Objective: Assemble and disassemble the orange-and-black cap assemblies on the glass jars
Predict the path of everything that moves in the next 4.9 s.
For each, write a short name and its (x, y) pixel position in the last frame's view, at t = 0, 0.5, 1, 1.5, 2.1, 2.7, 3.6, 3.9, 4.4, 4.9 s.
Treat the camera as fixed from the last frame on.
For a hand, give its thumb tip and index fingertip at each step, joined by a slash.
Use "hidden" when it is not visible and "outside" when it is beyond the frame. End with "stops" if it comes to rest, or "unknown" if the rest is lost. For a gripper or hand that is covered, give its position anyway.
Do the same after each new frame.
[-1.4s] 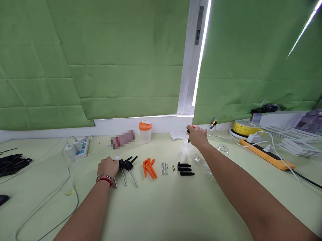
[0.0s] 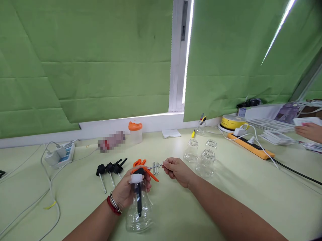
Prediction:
clear glass jar: (139, 209) (139, 205) (139, 202) (139, 202) (139, 198) (139, 198) (158, 173) (158, 173) (156, 168) (157, 170)
black cap with orange lever and spout: (140, 173) (141, 170) (141, 169) (141, 168) (141, 166) (140, 166) (138, 169) (139, 172) (136, 171) (135, 172)
black plastic pump tube: (139, 204) (140, 201) (139, 198) (139, 198) (140, 194) (139, 194) (156, 173) (156, 172) stops
left hand: (144, 176)/(148, 172) (145, 174)/(148, 172) (145, 172)/(148, 171) (142, 169)/(146, 171) (140, 167)/(144, 168) (139, 166)/(143, 168) (145, 164)/(145, 174) (141, 161)/(144, 175) (140, 160)/(143, 171) (140, 160)/(140, 173)
right hand: (163, 161)/(164, 167) (163, 161)/(164, 166) (162, 162)/(165, 165) (163, 163)/(163, 161) (169, 171)/(168, 175) (167, 174)/(164, 177) (161, 166)/(161, 165) (161, 189)/(156, 160) (165, 177)/(162, 152) (162, 181)/(160, 154)

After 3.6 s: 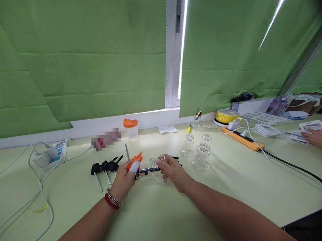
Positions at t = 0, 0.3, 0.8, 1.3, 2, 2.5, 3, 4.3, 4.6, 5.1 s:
clear glass jar: (155, 170) (155, 170) (153, 164) (154, 167) (174, 164) (224, 157) stops
black cap with orange lever and spout: (133, 167) (135, 170) (133, 169) (132, 170) (127, 168) (132, 171) (136, 172) (150, 177) stops
black plastic pump tube: (152, 170) (152, 169) (152, 165) (151, 168) (144, 162) (152, 169) (155, 169) (162, 173) stops
left hand: (141, 162)/(141, 171) (137, 159)/(140, 172) (136, 158)/(139, 169) (136, 158)/(137, 170) (130, 157)/(129, 171) (135, 161)/(135, 173) (139, 161)/(140, 176) (157, 180)/(154, 180) (157, 178)/(156, 181) (155, 178)/(150, 185)
right hand: (158, 163)/(158, 162) (158, 186)/(152, 157) (161, 173)/(158, 149) (159, 177)/(156, 151) (186, 173)/(179, 170) (220, 164)/(229, 155) (217, 164)/(237, 150) (165, 174)/(163, 174) (167, 173)/(163, 169) (166, 174)/(160, 170)

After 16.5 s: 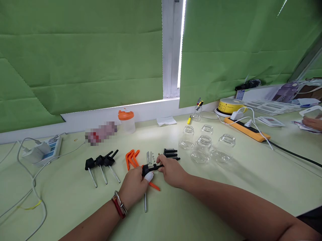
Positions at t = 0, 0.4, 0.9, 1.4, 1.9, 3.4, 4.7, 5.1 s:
black plastic pump tube: (158, 167) (169, 166) (172, 161) (171, 160) (172, 159) (172, 159) (168, 156) (168, 156)
small metal spring: hidden hidden hidden hidden hidden (171, 168) (171, 164) (170, 159)
right hand: (163, 170)/(158, 164) (171, 168)/(169, 167) (173, 162)/(172, 163) (177, 159)/(177, 160) (177, 157)/(179, 158) (180, 157)/(178, 158) (176, 166)/(178, 163) (171, 168)/(170, 151)

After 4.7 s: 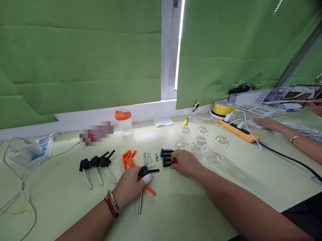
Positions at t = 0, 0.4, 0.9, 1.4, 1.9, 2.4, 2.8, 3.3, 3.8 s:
black cap with orange lever and spout: (143, 173) (143, 173) (144, 173) (144, 174) (144, 175) (145, 180) (152, 189) (153, 207) (147, 197)
thin metal pin: (152, 167) (151, 166) (152, 167) (152, 167) (152, 169) (153, 175) (152, 178) (146, 164) hidden
left hand: (149, 175)/(141, 180) (149, 175)/(141, 180) (149, 175)/(141, 180) (150, 177)/(142, 181) (148, 180)/(142, 181) (146, 185)/(143, 187) (148, 199)/(149, 197) (144, 217)/(145, 214) (141, 210)/(139, 204)
right hand: (172, 167)/(175, 163) (168, 168)/(167, 152) (161, 160)/(161, 147) unknown

